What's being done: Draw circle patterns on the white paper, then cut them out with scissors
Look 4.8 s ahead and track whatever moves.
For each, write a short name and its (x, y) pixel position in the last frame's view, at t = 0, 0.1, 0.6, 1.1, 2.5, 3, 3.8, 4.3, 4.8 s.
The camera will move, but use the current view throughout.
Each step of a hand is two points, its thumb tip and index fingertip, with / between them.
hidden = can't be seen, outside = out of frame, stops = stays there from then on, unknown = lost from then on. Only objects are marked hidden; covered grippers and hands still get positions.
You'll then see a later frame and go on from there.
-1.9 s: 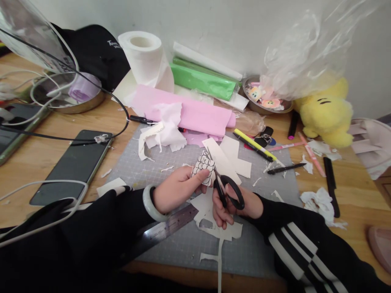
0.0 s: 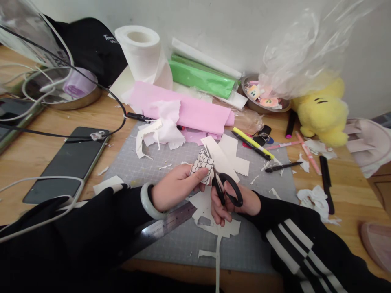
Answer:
right hand: (224, 180)/(218, 205) (225, 180)/(219, 205) (225, 180)/(219, 204) (224, 180)/(218, 205) (226, 180)/(219, 206) (226, 181)/(219, 205) (225, 180)/(218, 204) (222, 181)/(218, 205) (218, 191)/(217, 206)

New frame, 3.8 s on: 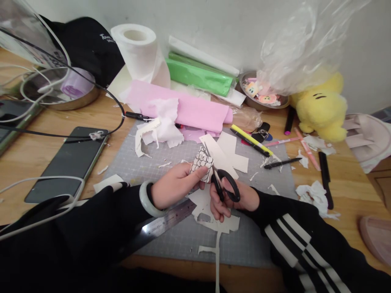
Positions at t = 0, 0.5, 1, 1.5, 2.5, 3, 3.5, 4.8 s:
right hand: (223, 176)/(217, 200) (221, 177)/(217, 202) (217, 188)/(216, 202) (227, 173)/(225, 199) (223, 177)/(217, 200) stops

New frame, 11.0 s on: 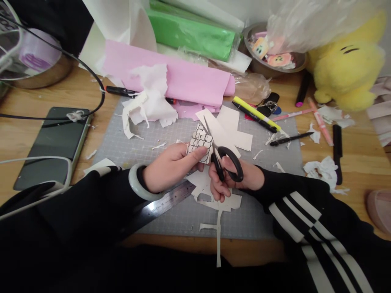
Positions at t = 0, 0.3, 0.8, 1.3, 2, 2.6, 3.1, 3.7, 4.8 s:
black-handled scissors: (216, 151) (216, 151) (216, 152) (216, 152) (216, 151) (216, 153) (217, 154) (227, 155) (218, 162)
left hand: (208, 148)/(201, 171) (208, 150)/(201, 171) (208, 150)/(201, 172) (209, 150)/(200, 171) (209, 149)/(201, 171) (209, 150)/(198, 172) (208, 148)/(199, 172) (207, 147)/(201, 173) (202, 139)/(201, 168)
right hand: (224, 156)/(218, 181) (223, 155)/(218, 182) (223, 155)/(217, 181) (222, 156)/(217, 181) (223, 155)/(218, 181) (217, 159)/(215, 179) (217, 163)/(216, 181) (247, 153)/(227, 187) (221, 170)/(222, 190)

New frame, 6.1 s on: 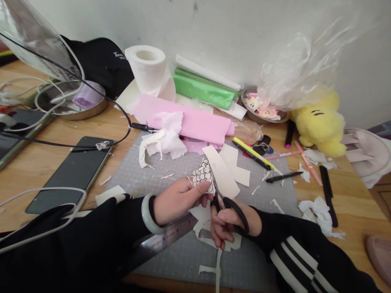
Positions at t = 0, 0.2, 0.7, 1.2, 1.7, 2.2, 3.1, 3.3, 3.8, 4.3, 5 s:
white paper with drawn circle pattern: (205, 174) (205, 174) (204, 174) (202, 172) (199, 170) stops
left hand: (212, 183)/(208, 205) (212, 182)/(208, 203) (211, 184)/(206, 204) (211, 179)/(208, 200) (208, 176)/(207, 198) (206, 175)/(197, 200) (209, 175)/(201, 199) (209, 175)/(202, 198) (209, 178)/(203, 199) stops
right hand: (220, 213)/(224, 225) (217, 213)/(223, 224) (216, 216)/(221, 225) (222, 198)/(227, 221) (235, 206)/(227, 225) (224, 210)/(226, 225) (221, 213)/(225, 225) stops

